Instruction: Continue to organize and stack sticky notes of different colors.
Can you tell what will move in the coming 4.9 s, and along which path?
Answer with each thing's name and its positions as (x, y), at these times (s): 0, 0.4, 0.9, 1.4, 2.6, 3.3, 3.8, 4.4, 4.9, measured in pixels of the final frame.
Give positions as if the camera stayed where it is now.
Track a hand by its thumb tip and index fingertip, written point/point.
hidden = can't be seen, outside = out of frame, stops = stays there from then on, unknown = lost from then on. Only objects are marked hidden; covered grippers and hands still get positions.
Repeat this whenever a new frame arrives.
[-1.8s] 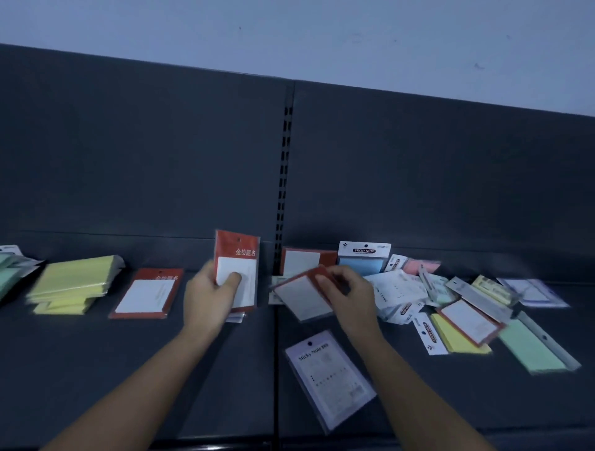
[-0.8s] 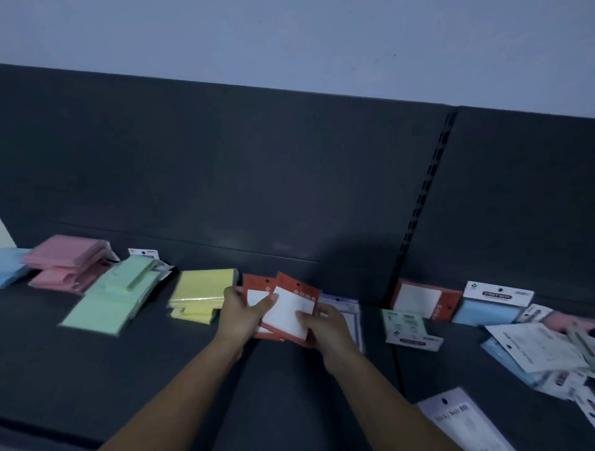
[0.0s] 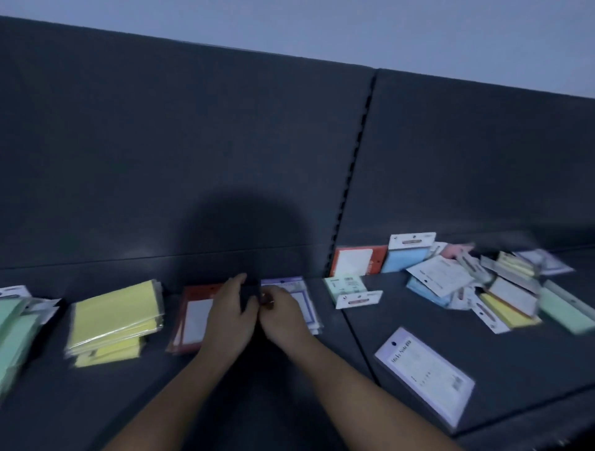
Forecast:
small blue sticky note pack: (456, 298) (456, 298) (456, 298) (456, 298) (441, 287) (414, 300) (390, 300) (360, 330) (242, 430)
large blue sticky note pack: (408, 253) (408, 253) (408, 253) (408, 253) (408, 253) (408, 253) (413, 267) (412, 275) (295, 376)
red-bordered sticky note pack with printed back: (441, 275) (441, 275) (441, 275) (441, 275) (466, 289) (438, 281) stops
left hand: (251, 298)/(243, 273) (386, 341)/(385, 331) (493, 367)/(455, 330) (480, 352)/(447, 325) (481, 292)/(465, 273) (449, 294)/(446, 294) (420, 292)/(419, 291) (391, 326)/(390, 325) (272, 438)/(276, 439)
right hand: (265, 301)/(257, 297) (402, 342)/(387, 328) (551, 391)/(529, 373) (527, 365)/(514, 351) (528, 279)/(536, 294) (484, 265)/(478, 256) (447, 267)/(446, 271) (458, 257)/(455, 260) (336, 349)/(337, 357)

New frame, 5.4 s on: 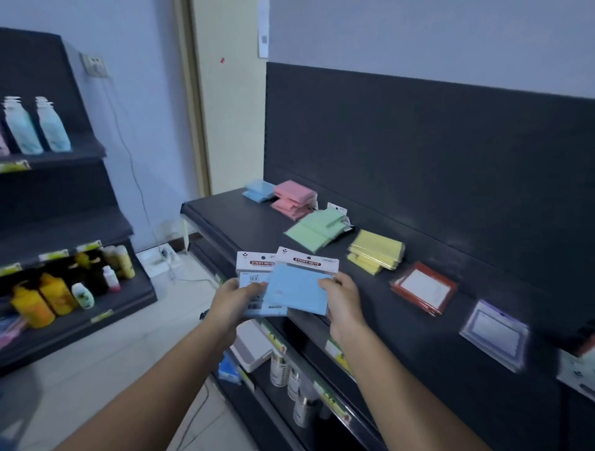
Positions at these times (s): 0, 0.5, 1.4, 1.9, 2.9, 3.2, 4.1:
small blue sticky note pack: (258, 285) (229, 210) (246, 170) (253, 174) hidden hidden hidden
large blue sticky note pack: (301, 283) (269, 223) (258, 180) hidden hidden hidden hidden
left hand: (263, 286)/(263, 281) (224, 208)/(226, 205) (239, 174)/(242, 169) (250, 173)/(249, 168) (414, 319)/(426, 312) (525, 430)/(531, 412) outside
right hand: (318, 283)/(319, 275) (278, 218)/(281, 211) (243, 174)/(250, 167) (244, 171)/(251, 167) (431, 340)/(447, 334) outside outside

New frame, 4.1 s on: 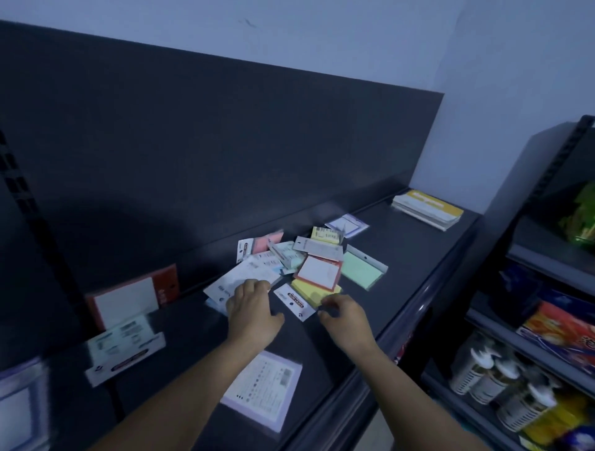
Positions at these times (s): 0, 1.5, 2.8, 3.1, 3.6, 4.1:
red-bordered sticky note pack with printed back: (240, 278) (198, 278) (79, 406) outside outside outside
red-bordered white sticky note pack: (319, 272) (285, 257) (199, 349) (105, 419) outside outside
left hand: (279, 307)/(268, 280) (211, 263)/(220, 261) (135, 399)/(153, 372) outside unknown
right hand: (322, 310)/(322, 299) (298, 269)/(288, 254) (219, 350)/(213, 355) (126, 425)/(128, 421) outside outside

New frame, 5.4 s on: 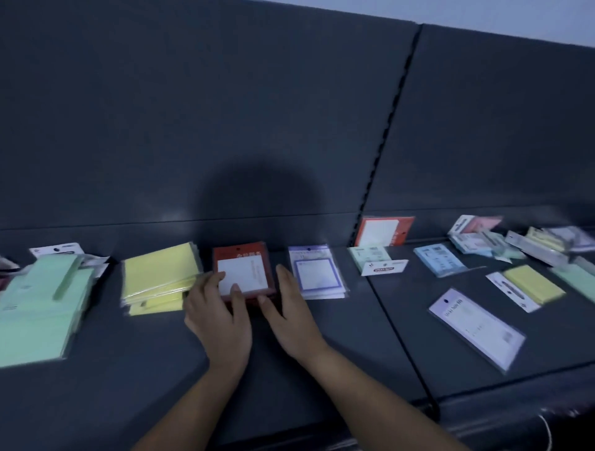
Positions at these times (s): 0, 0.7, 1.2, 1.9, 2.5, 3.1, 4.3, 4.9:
large green sticky note pack: (578, 278) (578, 278) (578, 278) (578, 278) (571, 296) (582, 277) (552, 269) (523, 282)
red-bordered sticky note pack with printed back: (536, 248) (536, 248) (536, 248) (536, 248) (536, 248) (536, 248) (540, 264) (567, 261)
narrow green sticky note pack with barcode: (502, 245) (502, 245) (502, 245) (502, 245) (502, 245) (543, 263) hidden outside
left hand: (231, 284)/(224, 275) (439, 302)/(443, 295) (548, 321)/(547, 311) (525, 272)/(520, 263) (515, 248)/(507, 254) (562, 265)/(550, 245) (538, 262)/(531, 261) (411, 287)/(392, 265)
right hand: (260, 293)/(275, 262) (472, 323)/(465, 315) outside outside outside outside outside (579, 261)/(572, 264)

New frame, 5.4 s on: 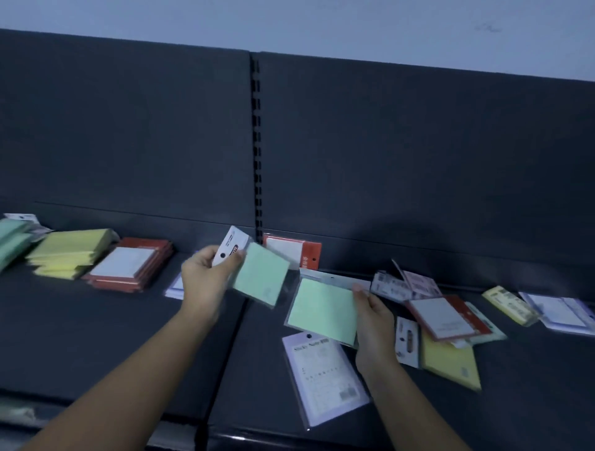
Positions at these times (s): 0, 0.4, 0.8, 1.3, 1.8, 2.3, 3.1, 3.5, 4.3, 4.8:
large green sticky note pack: (327, 308) (257, 306) (175, 323) (28, 329) outside outside (21, 233) (10, 223) stops
small green sticky note pack: (254, 269) (198, 302) (129, 348) outside outside hidden hidden hidden hidden hidden
left hand: (242, 253)/(238, 253) (182, 281)/(182, 284) (105, 320)/(104, 324) outside outside outside outside outside (128, 376)/(161, 345) (297, 433)/(312, 406)
right hand: (351, 285)/(343, 293) (275, 282)/(263, 296) (188, 292)/(175, 304) (19, 305)/(1, 320) outside outside outside/(7, 208) outside (134, 396)/(130, 380) outside

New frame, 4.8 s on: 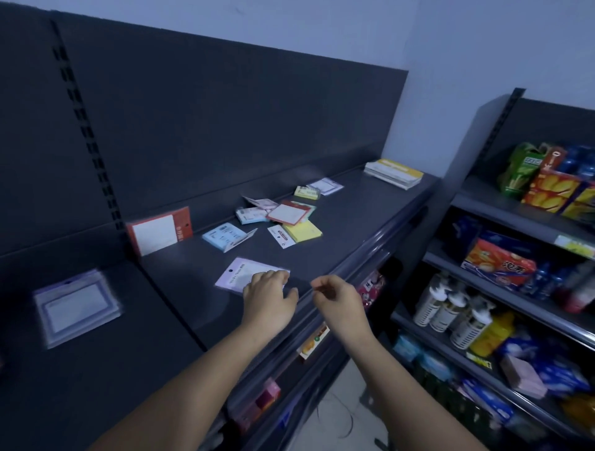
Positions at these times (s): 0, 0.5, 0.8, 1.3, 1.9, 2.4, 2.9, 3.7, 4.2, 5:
square yellow sticky note pack: (296, 232) (296, 232) (301, 236) (293, 239) (277, 228) (239, 248) (180, 305) outside outside outside
narrow yellow sticky note pack: (307, 192) (307, 192) (307, 192) (313, 193) (316, 185) (266, 216) (191, 273) outside outside outside
left hand: (293, 283)/(287, 272) (310, 248)/(301, 238) (294, 231)/(290, 229) (290, 229)/(272, 214) (278, 213)/(277, 212) (225, 231)/(230, 232) (193, 287)/(187, 285) outside outside outside
right hand: (315, 293)/(309, 286) (323, 241)/(319, 237) (326, 227)/(321, 223) (323, 191)/(331, 196) (330, 180)/(329, 181) (271, 192)/(273, 194) (187, 258)/(180, 259) outside outside outside

